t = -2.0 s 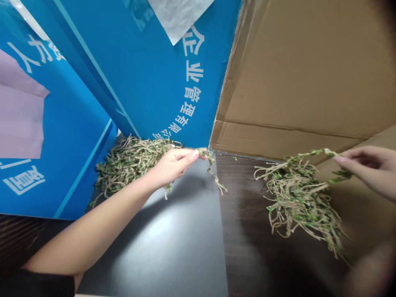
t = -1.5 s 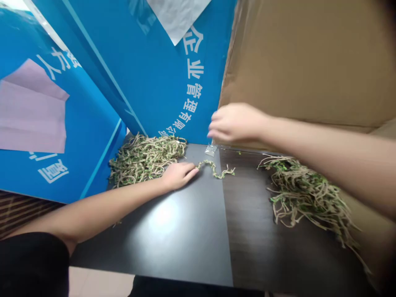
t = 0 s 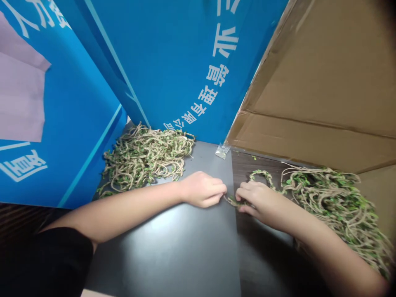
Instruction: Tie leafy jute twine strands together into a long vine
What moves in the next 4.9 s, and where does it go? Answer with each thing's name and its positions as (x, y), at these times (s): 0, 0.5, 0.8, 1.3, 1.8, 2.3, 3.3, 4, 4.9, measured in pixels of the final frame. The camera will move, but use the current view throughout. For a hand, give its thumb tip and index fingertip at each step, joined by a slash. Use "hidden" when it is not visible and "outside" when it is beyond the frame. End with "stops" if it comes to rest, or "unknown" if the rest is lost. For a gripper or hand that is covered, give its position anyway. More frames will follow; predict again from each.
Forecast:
leafy jute twine strand: (249, 188) (253, 178) (249, 181) (248, 181) (239, 183) (237, 184) (242, 185) (238, 184) (239, 185)
left hand: (220, 195)/(220, 195) (215, 146)/(218, 152) (219, 164)/(222, 173) (225, 182)/(226, 176) (220, 184)/(221, 180) (217, 180)/(214, 184) (219, 184)/(217, 184) (217, 184)/(212, 186) (216, 184)/(213, 187)
right hand: (240, 205)/(240, 204) (222, 178)/(220, 179) (216, 187)/(214, 189) (222, 185)/(218, 179) (221, 184)/(221, 185) (224, 186)/(224, 186) (225, 185)/(222, 186) (220, 189)/(219, 191) (221, 190)/(219, 191)

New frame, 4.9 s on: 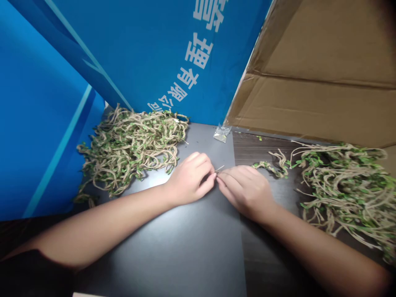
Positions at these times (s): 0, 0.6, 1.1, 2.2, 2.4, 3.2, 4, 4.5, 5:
left hand: (215, 174)/(211, 178) (217, 184)/(212, 185) (215, 181)/(210, 182) (211, 176)/(210, 182) (211, 176)/(210, 181) (210, 176)/(211, 180) (216, 176)/(217, 181) unknown
right hand: (221, 181)/(219, 182) (221, 186)/(221, 189) (221, 183)/(221, 185) (222, 178)/(222, 179) (221, 180)/(216, 175) (220, 177)/(216, 174) (223, 175)/(226, 179) (222, 175)/(223, 178) (220, 183)/(215, 178)

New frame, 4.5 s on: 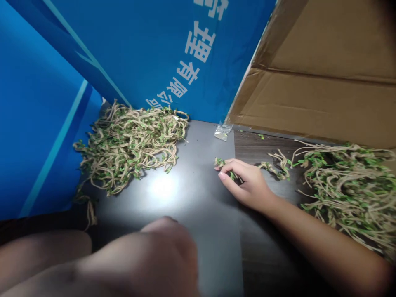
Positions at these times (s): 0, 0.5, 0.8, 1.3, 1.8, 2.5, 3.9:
right hand: (222, 175)/(223, 179) (220, 184)/(215, 178) (220, 186)/(218, 178) (224, 169)/(223, 168) (230, 171)/(230, 175) (227, 175)/(225, 180) (223, 177)/(228, 186)

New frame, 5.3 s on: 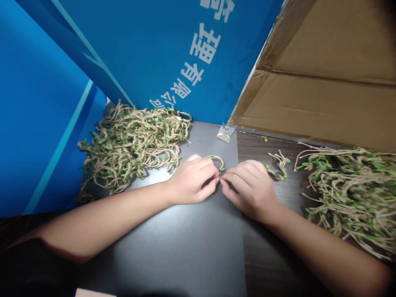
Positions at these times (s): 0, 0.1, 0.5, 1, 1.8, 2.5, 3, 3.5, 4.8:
right hand: (223, 181)/(224, 183) (223, 181)/(224, 183) (225, 182)/(228, 185) (225, 186)/(225, 187) (223, 183)/(222, 184) (223, 181)/(225, 184) (223, 182)/(220, 177) (227, 174)/(226, 175) (233, 168)/(232, 169)

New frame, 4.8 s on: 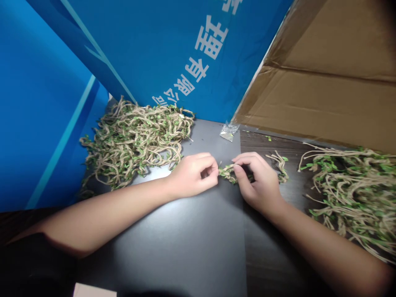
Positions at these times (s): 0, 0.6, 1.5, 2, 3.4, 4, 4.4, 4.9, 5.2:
leafy jute twine strand: (233, 174) (231, 175) (231, 173) (236, 171) (237, 154) (237, 163) (237, 168) (229, 175) (228, 179)
left hand: (215, 173)/(214, 178) (215, 174)/(214, 177) (215, 173)/(214, 176) (213, 173)/(212, 175) (211, 152)/(208, 156) (194, 143)/(194, 151) (215, 169)/(218, 162) (224, 178)/(219, 178) (223, 178)/(220, 179)
right hand: (236, 167)/(235, 168) (230, 178)/(217, 170) (233, 172)/(227, 170) (250, 171)/(246, 174) (248, 157)/(239, 154) (246, 164)/(239, 155) (240, 167)/(235, 157) (230, 181)/(225, 161) (230, 183)/(222, 162)

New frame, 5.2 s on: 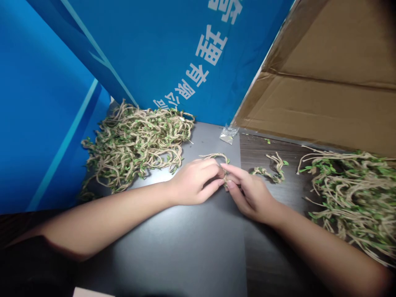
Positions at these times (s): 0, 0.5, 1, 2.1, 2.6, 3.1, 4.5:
left hand: (223, 181)/(220, 181) (220, 180)/(218, 182) (219, 179)/(218, 182) (217, 186)/(216, 186) (217, 183)/(214, 187) (217, 181)/(215, 185) (217, 177)/(214, 182)
right hand: (230, 186)/(222, 164) (225, 183)/(223, 182) (226, 182)/(226, 183) (224, 188)/(224, 189) (225, 186)/(226, 190) (223, 185)/(224, 188) (224, 183)/(222, 178)

